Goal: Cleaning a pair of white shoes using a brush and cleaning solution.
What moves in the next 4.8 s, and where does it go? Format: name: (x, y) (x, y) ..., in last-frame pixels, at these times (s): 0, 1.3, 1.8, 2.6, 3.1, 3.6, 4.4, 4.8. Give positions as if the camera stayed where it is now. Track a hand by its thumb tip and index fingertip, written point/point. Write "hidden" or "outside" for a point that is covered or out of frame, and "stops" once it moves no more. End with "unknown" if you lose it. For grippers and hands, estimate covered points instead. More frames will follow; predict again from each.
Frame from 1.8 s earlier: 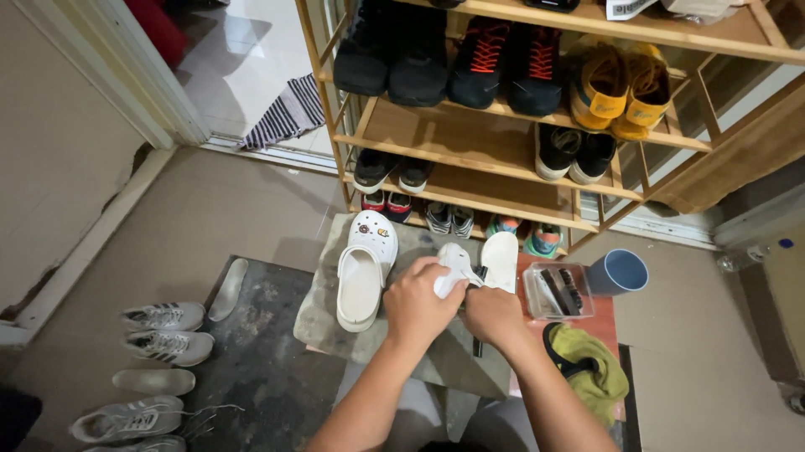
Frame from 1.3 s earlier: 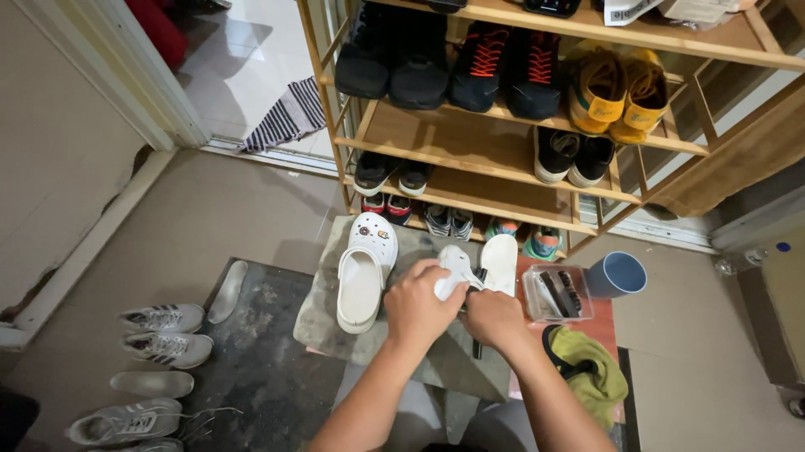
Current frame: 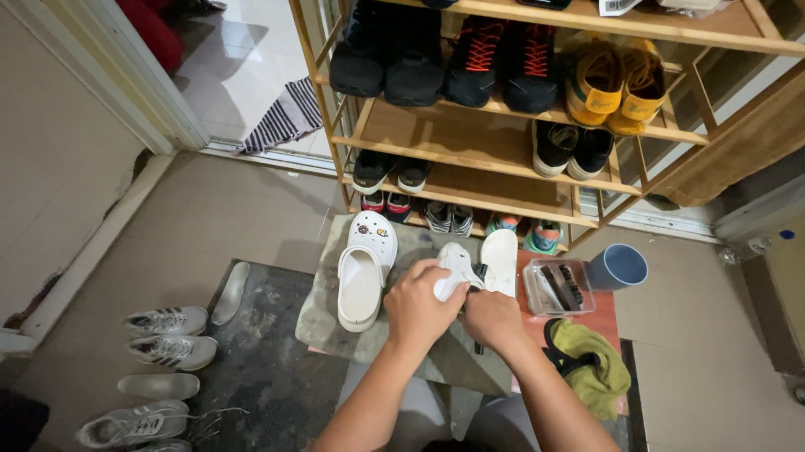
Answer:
white clog shoe: (453, 270) (456, 270) (454, 270) (450, 267) (463, 282) (459, 286) (458, 290) (458, 292)
green scrub brush: hidden hidden hidden (467, 300) (487, 302) hidden hidden hidden
left hand: (464, 287)/(449, 275) (467, 288)/(451, 275) (465, 287)/(450, 275) (458, 278)/(443, 265) (492, 262)/(474, 257) (490, 250)/(478, 251) (479, 253)/(480, 251) (479, 251)/(479, 252)
right hand: (473, 305)/(476, 318) (472, 305)/(474, 315) (470, 307)/(473, 316) (461, 306)/(463, 299) (478, 305)/(480, 303) (464, 297)/(478, 306) (463, 301)/(480, 315) (465, 304)/(482, 315)

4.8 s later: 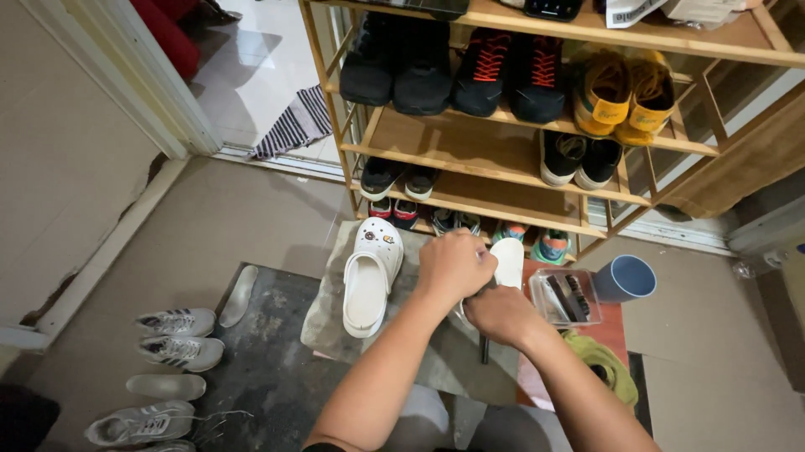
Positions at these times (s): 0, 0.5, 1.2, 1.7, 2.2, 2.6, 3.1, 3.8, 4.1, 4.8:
white clog shoe: (462, 299) (468, 295) (468, 298) (466, 303) (466, 306) (467, 309) (467, 307) (468, 292) (451, 292) (454, 241)
green scrub brush: hidden hidden hidden hidden hidden hidden hidden (474, 311) (464, 315) (521, 281)
left hand: (483, 258)/(483, 259) (482, 257)/(483, 258) (485, 258)/(484, 257) (491, 264)/(489, 264) (493, 265)/(491, 263) (494, 266)/(492, 264) (492, 264)/(490, 262) (474, 264)/(465, 265) (451, 289)/(441, 269) (439, 264)/(437, 240)
right hand: (469, 310)/(486, 322) (480, 316)/(495, 328) (473, 317)/(488, 327) (472, 317)/(487, 327) (472, 314)/(481, 313) (474, 310)/(485, 321) (480, 307)/(486, 314) (496, 326)/(500, 329) (494, 343)/(491, 340) (543, 307)/(531, 302)

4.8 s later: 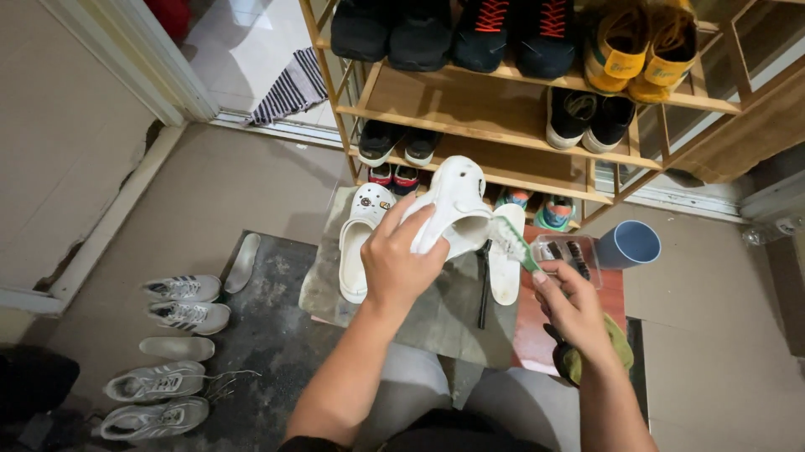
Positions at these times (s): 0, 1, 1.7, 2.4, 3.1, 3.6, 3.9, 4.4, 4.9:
white clog shoe: (449, 210) (444, 220) (455, 241) (462, 253) (459, 252) (455, 258) (455, 257) (462, 249) (459, 251)
green scrub brush: (519, 250) (492, 270) (464, 285) (472, 300) (455, 260) (487, 220) (492, 216) (450, 270) (469, 254)
left hand: (433, 234)/(431, 208) (425, 248)/(422, 234) (443, 282)/(438, 247) (432, 294)/(429, 252) (438, 295)/(406, 249) (439, 294)/(406, 250) (438, 292)/(407, 253) (436, 294)/(419, 258) (437, 294)/(419, 261)
right hand: (541, 276)/(529, 272) (504, 289)/(502, 282) (470, 305)/(465, 289) (489, 305)/(482, 294) (467, 270)/(466, 264) (494, 237)/(491, 225) (501, 232)/(499, 221) (462, 282)/(460, 275) (486, 261)/(478, 251)

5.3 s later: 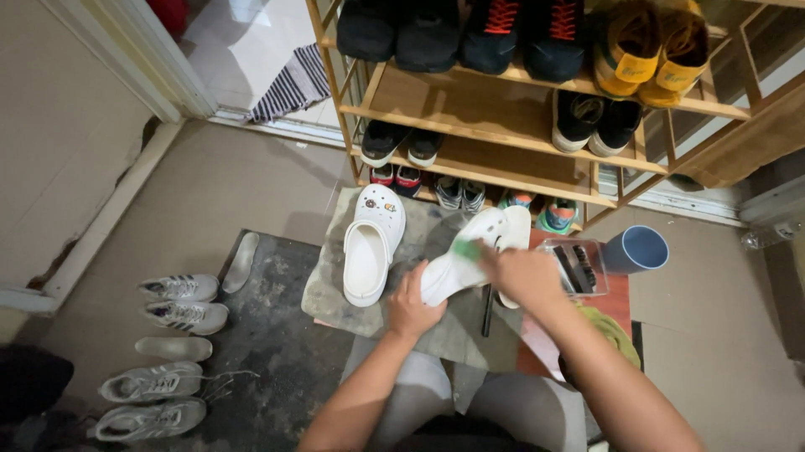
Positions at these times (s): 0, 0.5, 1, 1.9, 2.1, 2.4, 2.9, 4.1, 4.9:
green scrub brush: (477, 254) (465, 259) (447, 284) (491, 276) (552, 273) (574, 262) (554, 257) (531, 267) (482, 277)
left hand: (442, 297)/(426, 263) (442, 297)/(427, 264) (445, 297)/(427, 264) (442, 295)/(426, 263) (442, 293)/(426, 262) (439, 292)/(423, 265) (440, 293)/(424, 265) (437, 289)/(426, 262) (438, 298)/(442, 268)
right hand: (487, 268)/(483, 256) (468, 270)/(479, 272) (454, 297)/(447, 275) (493, 290)/(486, 271) (564, 286)/(552, 289) (574, 270)/(585, 268) (553, 266)/(559, 261) (527, 279)/(535, 255) (481, 283)/(473, 270)

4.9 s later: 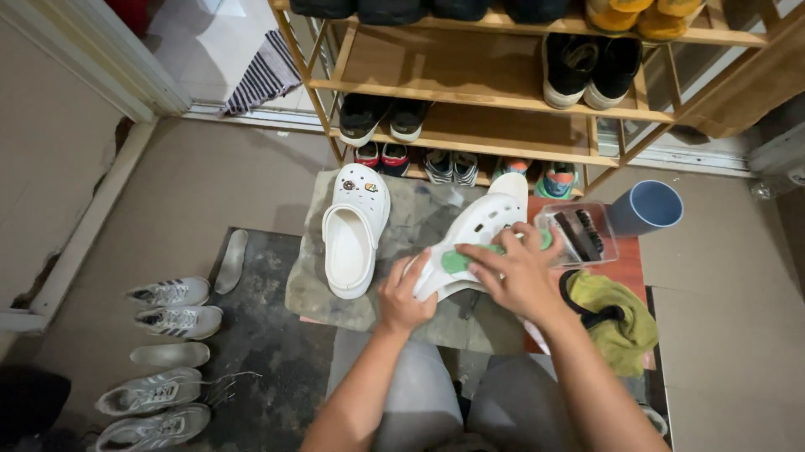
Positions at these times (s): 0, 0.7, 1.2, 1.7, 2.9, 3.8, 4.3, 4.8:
white clog shoe: (467, 244) (467, 242) (466, 253) (466, 251) (466, 252) (485, 246) (488, 239) (482, 236)
green scrub brush: (475, 257) (467, 257) (481, 230) (481, 230) (478, 234) (467, 251) (479, 246) (499, 232)
left hand: (429, 284)/(429, 252) (439, 290)/(432, 253) (444, 292)/(430, 252) (445, 293)/(429, 252) (449, 294)/(431, 255) (476, 291)/(435, 228) (480, 285)/(428, 213) (481, 283)/(457, 239)
right hand: (474, 264)/(465, 250) (457, 264)/(458, 255) (473, 236)/(480, 224) (476, 236)/(481, 225) (470, 229)/(478, 230) (449, 239)/(459, 239) (467, 235)/(480, 234) (475, 232)/(501, 220)

